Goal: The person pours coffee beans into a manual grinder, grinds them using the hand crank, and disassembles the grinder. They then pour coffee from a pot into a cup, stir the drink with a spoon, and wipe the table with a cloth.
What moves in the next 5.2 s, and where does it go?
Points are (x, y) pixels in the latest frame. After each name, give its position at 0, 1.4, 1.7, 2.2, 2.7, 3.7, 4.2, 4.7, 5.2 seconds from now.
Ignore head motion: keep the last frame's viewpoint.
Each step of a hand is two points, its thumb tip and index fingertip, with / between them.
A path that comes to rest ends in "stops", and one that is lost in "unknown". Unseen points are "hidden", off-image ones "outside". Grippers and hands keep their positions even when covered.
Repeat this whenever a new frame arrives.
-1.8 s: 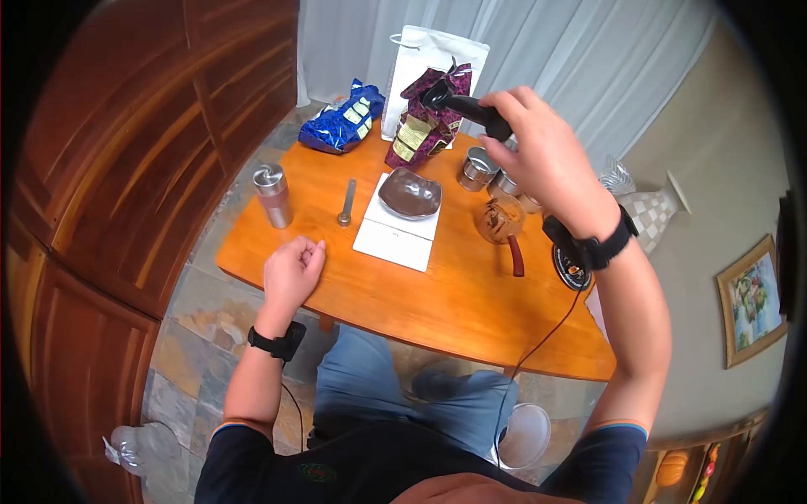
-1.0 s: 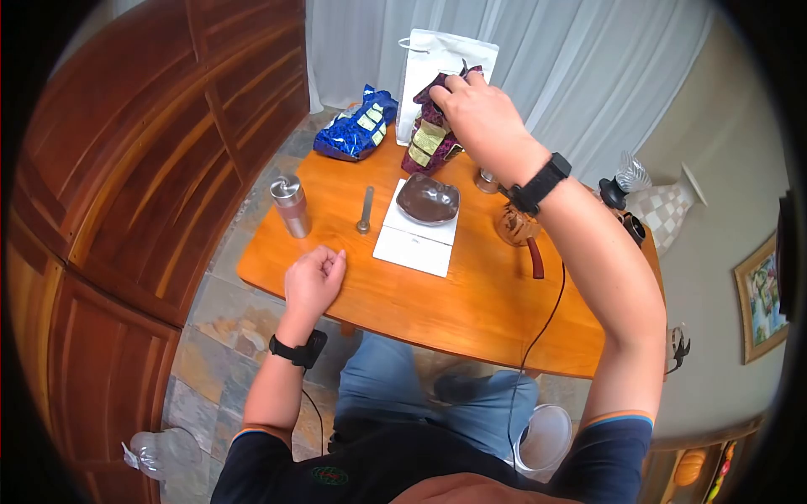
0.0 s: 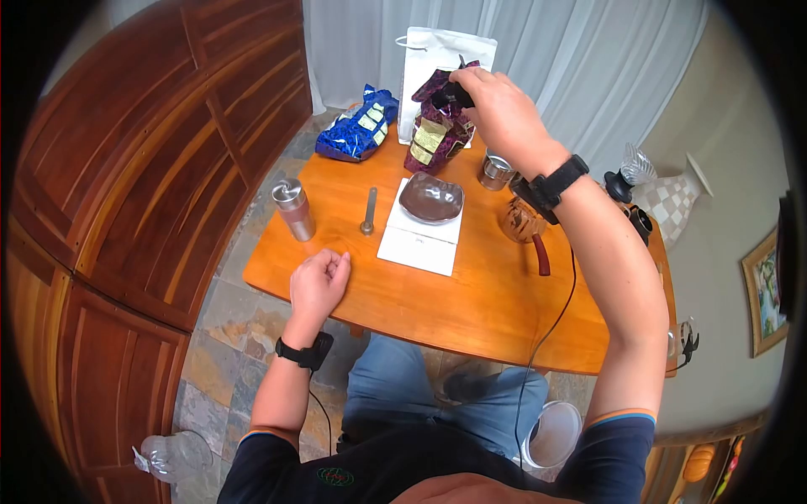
black coffee scoop with tamper end: (455, 94) (480, 105) (479, 179) (476, 199) (472, 199) (484, 152) (460, 107) (416, 110) (441, 117)
right hand: (474, 113)/(459, 81) (500, 118)/(497, 80) (512, 206)/(514, 175) (517, 228)/(507, 204) (513, 229)/(499, 212) (508, 178)/(519, 150) (466, 124)/(465, 92) (464, 131)/(428, 113) (465, 123)/(434, 109)

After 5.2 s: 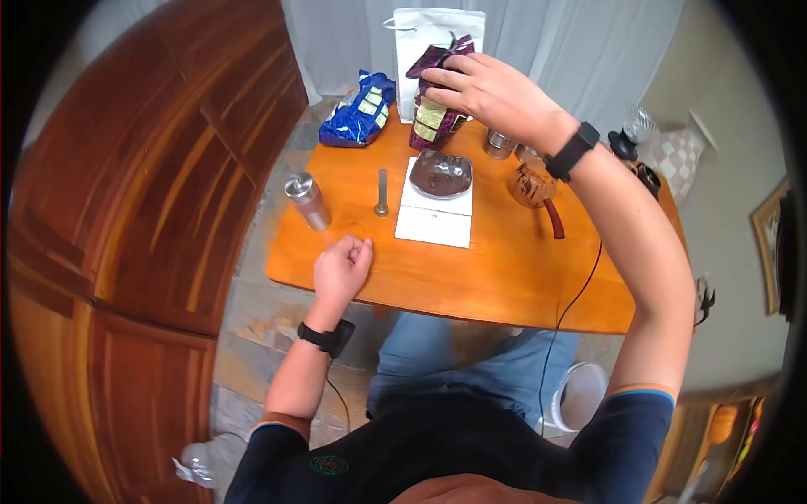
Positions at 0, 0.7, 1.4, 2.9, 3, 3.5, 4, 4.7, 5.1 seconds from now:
black coffee scoop with tamper end: (446, 97) (493, 115) (509, 233) (500, 211) stops
steel manual coffee grinder body: (310, 204) (310, 204) (310, 204) (338, 255) (369, 266) (458, 287) (469, 286) (461, 272) (463, 273)
round steel grinder lid: (299, 185) (299, 185) (299, 185) (335, 245) (372, 258) (483, 284) (513, 283) (546, 289) (543, 285)
left hand: (369, 242)/(360, 254) (364, 240)/(355, 255) (360, 241)/(353, 257) (367, 248)/(342, 225) (403, 265)/(378, 238) (486, 300)/(478, 265) (494, 305)/(493, 273) (479, 303)/(474, 241) (409, 193)/(395, 177)
right hand: (465, 99)/(433, 89) (542, 158)/(546, 116) (502, 266)/(529, 258) (497, 308)/(501, 301) (490, 310)/(498, 293) (467, 295)/(498, 247) (487, 284)/(499, 260) (531, 278)/(538, 278) (533, 271)/(538, 279)

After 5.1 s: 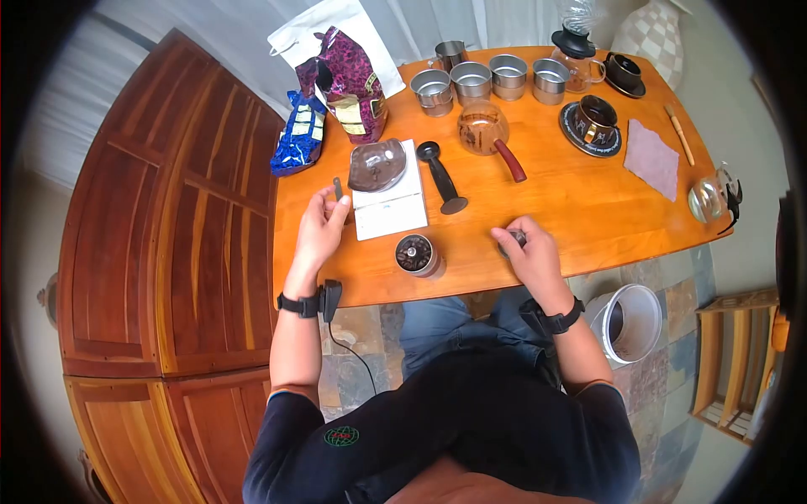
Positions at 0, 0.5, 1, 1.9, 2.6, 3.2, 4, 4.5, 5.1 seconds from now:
brown ceramic bean dish: (377, 166) (375, 168) (366, 175) (454, 188) (426, 201) (422, 206) (473, 305) (361, 315) (294, 227)
round steel grinder lid: (514, 241) (506, 243) (496, 249) hidden hidden hidden (495, 249) stops
left hand: (347, 200)/(336, 188) (349, 184)/(359, 190) (333, 197)/(348, 186) (403, 236)/(383, 193) (443, 250)/(425, 221) (443, 251)/(425, 224) (433, 356)/(423, 309) (339, 325)/(349, 327) (278, 246)/(289, 251)
right hand: (496, 230)/(509, 234) (496, 236)/(507, 236) (502, 237)/(509, 231) (475, 207)/(465, 191) (453, 228)/(456, 187) (456, 233)/(450, 192) (492, 309)/(482, 285) (456, 310)/(455, 282) (489, 271)/(506, 220)

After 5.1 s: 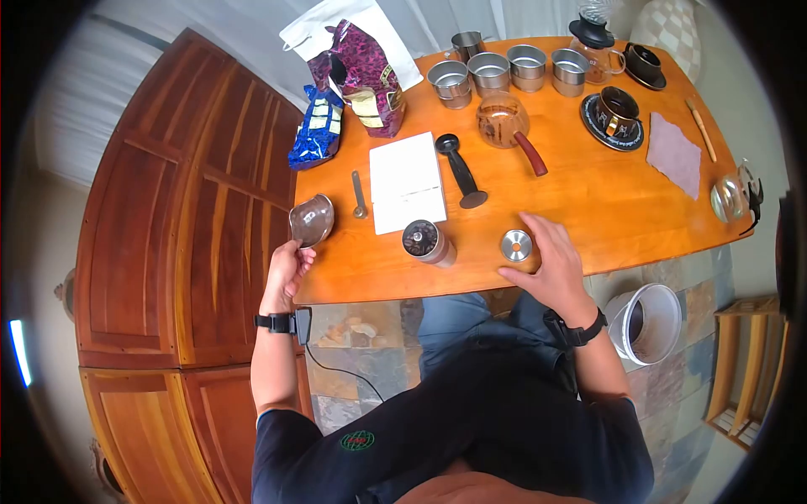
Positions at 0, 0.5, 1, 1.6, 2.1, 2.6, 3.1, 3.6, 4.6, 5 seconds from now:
steel manual coffee grinder body: (429, 243) (429, 243) (429, 243) (466, 248) (469, 249) (460, 258) (456, 250) (452, 243) (471, 241) (473, 230)
round steel grinder lid: (516, 244) (516, 244) (516, 246) (519, 253) (482, 246) (448, 254) (451, 243) (449, 237) (467, 233) (471, 227)
left hand: (296, 239)/(306, 245) (293, 225)/(302, 230) (349, 251)/(328, 223) (489, 257)/(471, 225) (493, 261)/(471, 224) (491, 259)/(466, 212) (481, 251)/(452, 210) (480, 244)/(448, 212) (483, 216)/(474, 211) (489, 230)/(464, 202)
right hand: (508, 268)/(526, 215) (510, 266)/(522, 219) (507, 263)/(514, 224) (506, 274)/(515, 212) (473, 273)/(462, 209) (441, 276)/(427, 233) (430, 285)/(417, 243) (546, 261)/(548, 228) (590, 224)/(588, 212) (588, 224)/(587, 214)

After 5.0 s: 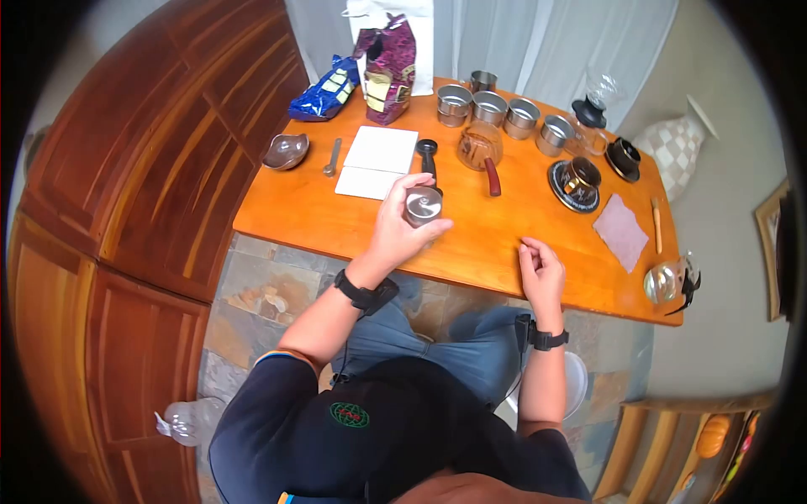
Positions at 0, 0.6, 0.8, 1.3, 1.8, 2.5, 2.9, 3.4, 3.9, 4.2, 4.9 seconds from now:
steel manual coffee grinder body: (422, 212) (424, 222) (424, 222) (424, 222) (424, 222) (424, 222) (428, 219) (460, 217) stops
round steel grinder lid: (424, 202) (424, 204) (424, 204) (424, 204) (424, 204) (424, 204) (429, 201) (458, 211) stops
metal crank handle with knob: (333, 157) (333, 157) (331, 176) (332, 228) (429, 317) (476, 333) (507, 304) (485, 240) (477, 244) stops
left hand: (438, 211)/(426, 180) (321, 194)/(325, 174) (324, 205)/(321, 189) (344, 248)/(333, 249) (440, 324)/(441, 306) (424, 233)/(417, 208) (456, 211)/(447, 184) (472, 217)/(478, 207) (475, 217)/(471, 206) stops
right hand: (522, 249)/(524, 242) (508, 289)/(508, 283) (484, 304)/(484, 296) (425, 322)/(423, 308) (439, 337)/(448, 298) (484, 346)/(484, 339) (520, 345)/(515, 335) (489, 284)/(475, 275) (478, 280)/(466, 274) (478, 281)/(465, 274) (484, 276)/(469, 270)

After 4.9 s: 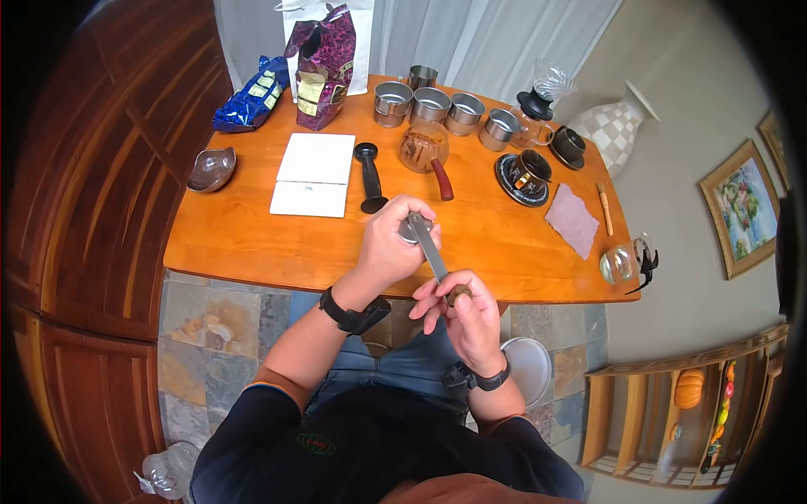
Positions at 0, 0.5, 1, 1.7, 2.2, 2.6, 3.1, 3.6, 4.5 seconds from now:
metal crank handle with knob: (434, 255) (419, 258) (396, 257) (390, 250) (415, 260) (417, 260) (428, 256) (441, 254) (450, 230)
right hand: (459, 297)/(439, 291) (432, 310)/(415, 290) (379, 322)/(368, 280) (356, 315)/(346, 254) (397, 321)/(384, 274) (403, 320)/(391, 276) (422, 313)/(412, 274) (451, 288)/(439, 285) (487, 227)/(472, 218)

